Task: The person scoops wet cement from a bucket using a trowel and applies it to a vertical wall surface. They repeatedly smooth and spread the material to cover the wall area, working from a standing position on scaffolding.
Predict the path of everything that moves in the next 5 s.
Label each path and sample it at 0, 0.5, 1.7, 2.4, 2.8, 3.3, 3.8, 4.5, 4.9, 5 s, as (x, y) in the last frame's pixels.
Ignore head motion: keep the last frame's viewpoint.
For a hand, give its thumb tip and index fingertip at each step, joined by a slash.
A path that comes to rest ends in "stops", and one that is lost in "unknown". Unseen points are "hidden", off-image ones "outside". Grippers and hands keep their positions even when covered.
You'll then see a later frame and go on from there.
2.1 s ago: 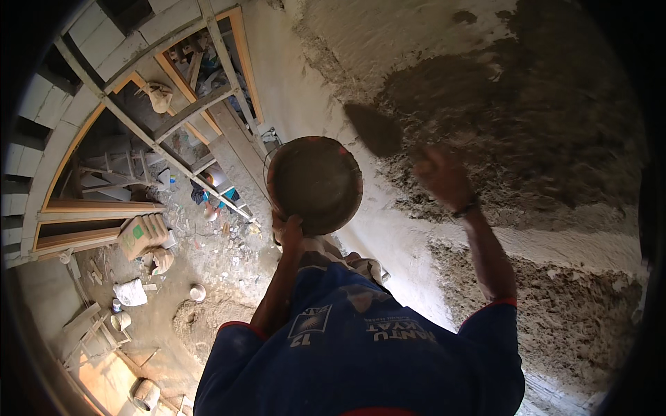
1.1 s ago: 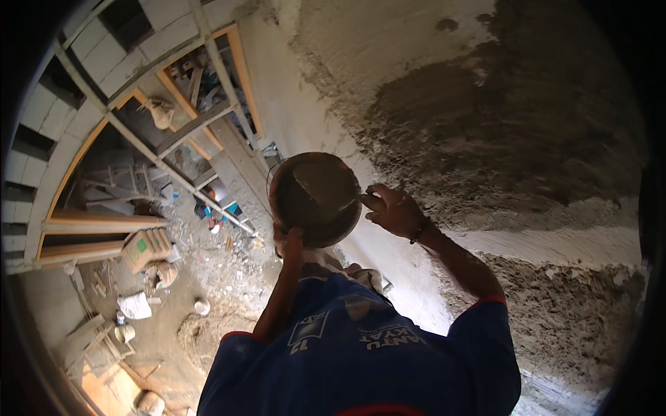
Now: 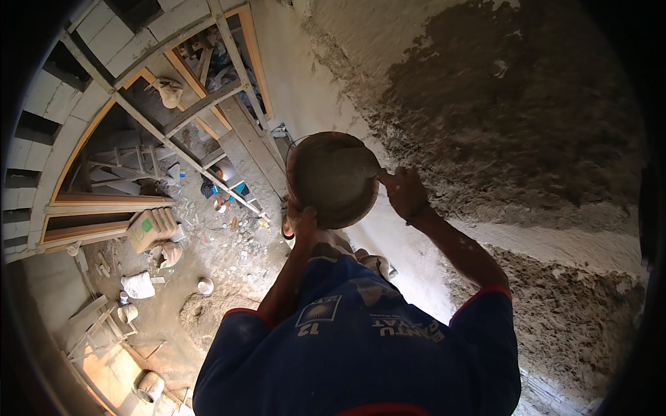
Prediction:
cement trowel: (359, 166) (338, 194) (392, 148) (333, 195) (344, 159) (491, 45) (351, 156) (337, 181) (370, 118) (402, 93)
right hand: (388, 183)/(386, 178) (362, 214)/(358, 202) (434, 175)/(434, 159) (356, 211)/(355, 198) (383, 188)/(388, 164) (486, 76)/(500, 67) (384, 171)/(382, 166) (368, 203)/(361, 191) (442, 163)/(444, 131) (478, 135)/(478, 106)

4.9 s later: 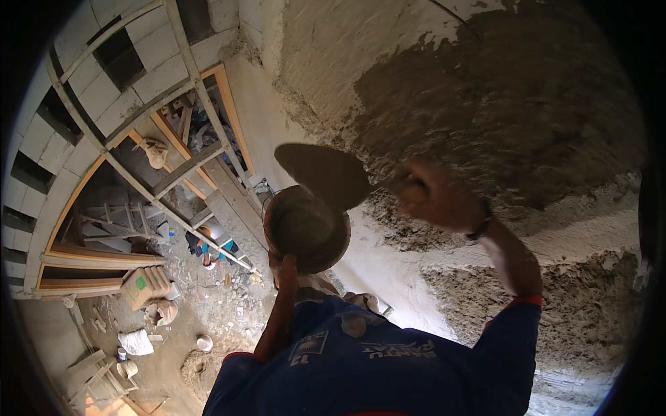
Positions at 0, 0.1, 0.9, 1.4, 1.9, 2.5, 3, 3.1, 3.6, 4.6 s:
cement trowel: (336, 178) (359, 152) (339, 211) (317, 242) (335, 199) hidden (343, 210) (339, 215) (315, 242) (459, 3)
right hand: (403, 206)/(403, 177) (429, 177)/(429, 148) (373, 222)/(367, 217) (346, 255)/(336, 245) (385, 224)/(386, 193) unknown

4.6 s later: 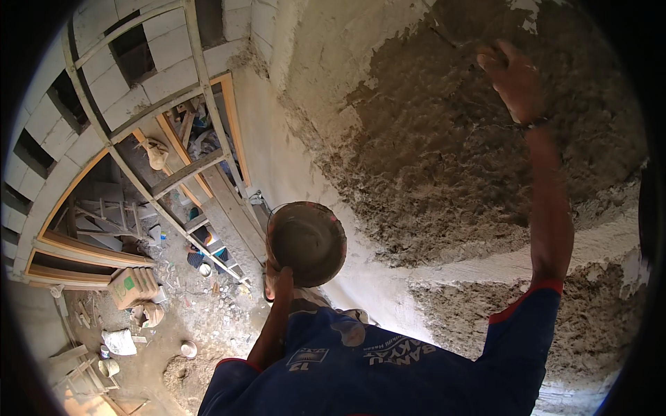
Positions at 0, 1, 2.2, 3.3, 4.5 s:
cement trowel: (456, 33) (309, 256) (467, 17) (309, 252) hidden
right hand: (473, 67)/(487, 49) (333, 266)/(329, 256) (482, 43)/(497, 27) (334, 263)/(329, 251) (565, 13)/(568, 15)

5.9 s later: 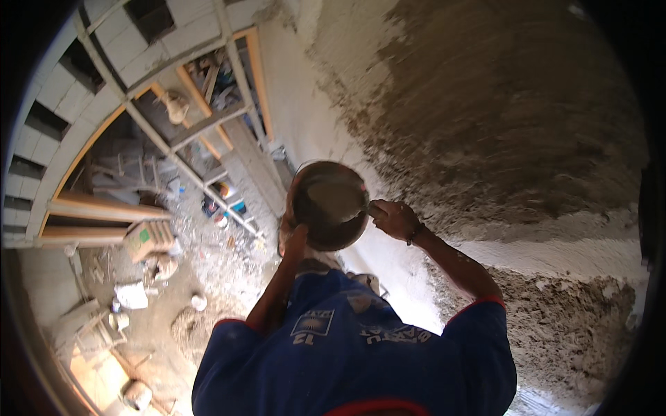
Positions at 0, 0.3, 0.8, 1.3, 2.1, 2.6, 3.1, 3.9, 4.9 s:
round cement bucket: (328, 206) (327, 202) (332, 202) (327, 206) (314, 189) (302, 159) (297, 136) (320, 102) (297, 102)
cement trowel: (343, 202) (394, 125) hidden (519, 81) (322, 199) (336, 126) outside (347, 110) outside
left hand: (303, 226)/(295, 210) (302, 224)/(295, 208) (305, 224)/(299, 209) (307, 223)/(298, 207) (283, 204)/(279, 186) (266, 166)/(264, 152) (262, 143)/(261, 133) (280, 102)/(288, 89) (255, 102)/(260, 92)
right hand: (374, 220)/(371, 208) (451, 172)/(459, 134) unknown

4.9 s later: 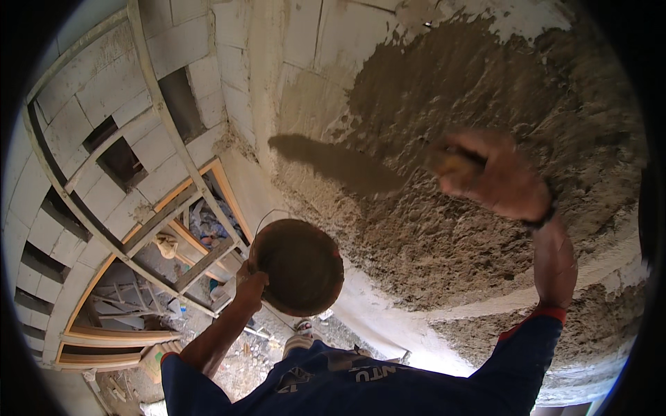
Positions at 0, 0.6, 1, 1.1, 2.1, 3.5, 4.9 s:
round cement bucket: (297, 267) (303, 271) (314, 262) (318, 262) (292, 258) (313, 251) (310, 245)
cement trowel: (359, 170) (361, 201) (340, 253) (333, 269) (323, 211) (319, 264) (337, 230)
left hand: (265, 278)/(264, 264) (275, 278)/(272, 267) (285, 268)/(285, 254) (288, 266)/(288, 253) (263, 266)/(262, 249) (280, 254)/(281, 241) (278, 243)/(277, 232)
right hand: (437, 170)/(438, 143) (414, 207)/(411, 187) (360, 265)/(358, 256) (352, 277)/(350, 268) (382, 211)/(384, 198) (352, 272)/(347, 257) (367, 236)/(360, 228)

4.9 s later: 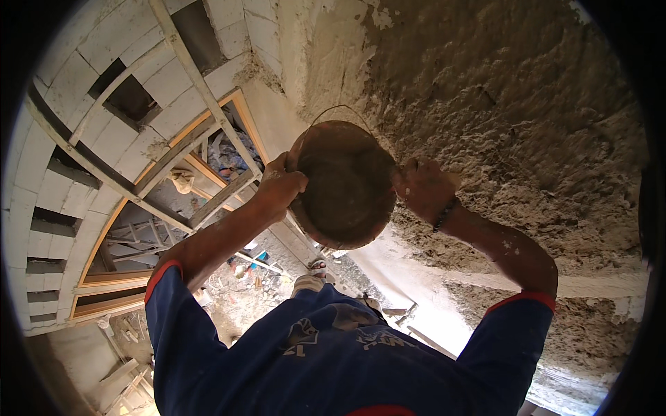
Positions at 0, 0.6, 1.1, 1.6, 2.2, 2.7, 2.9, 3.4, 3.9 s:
round cement bucket: (341, 185) (354, 191) (351, 176) (355, 190) (389, 202) (404, 216) (400, 207) (377, 201) (380, 216)
cement trowel: (373, 172) (358, 208) (419, 105) (424, 153) (426, 186) (394, 228) (404, 209) (577, 105) hidden
left hand: (305, 181)/(305, 167) (316, 183)/(320, 166) (301, 169)/(303, 150) (309, 186)/(308, 171) (348, 192)/(353, 169) (370, 200)/(373, 179) (358, 193)/(363, 172) (327, 194)/(329, 174) (337, 208)/(336, 190)
right hand: (404, 182)/(398, 173) (390, 220)/(384, 208) (501, 138)/(505, 113) unknown

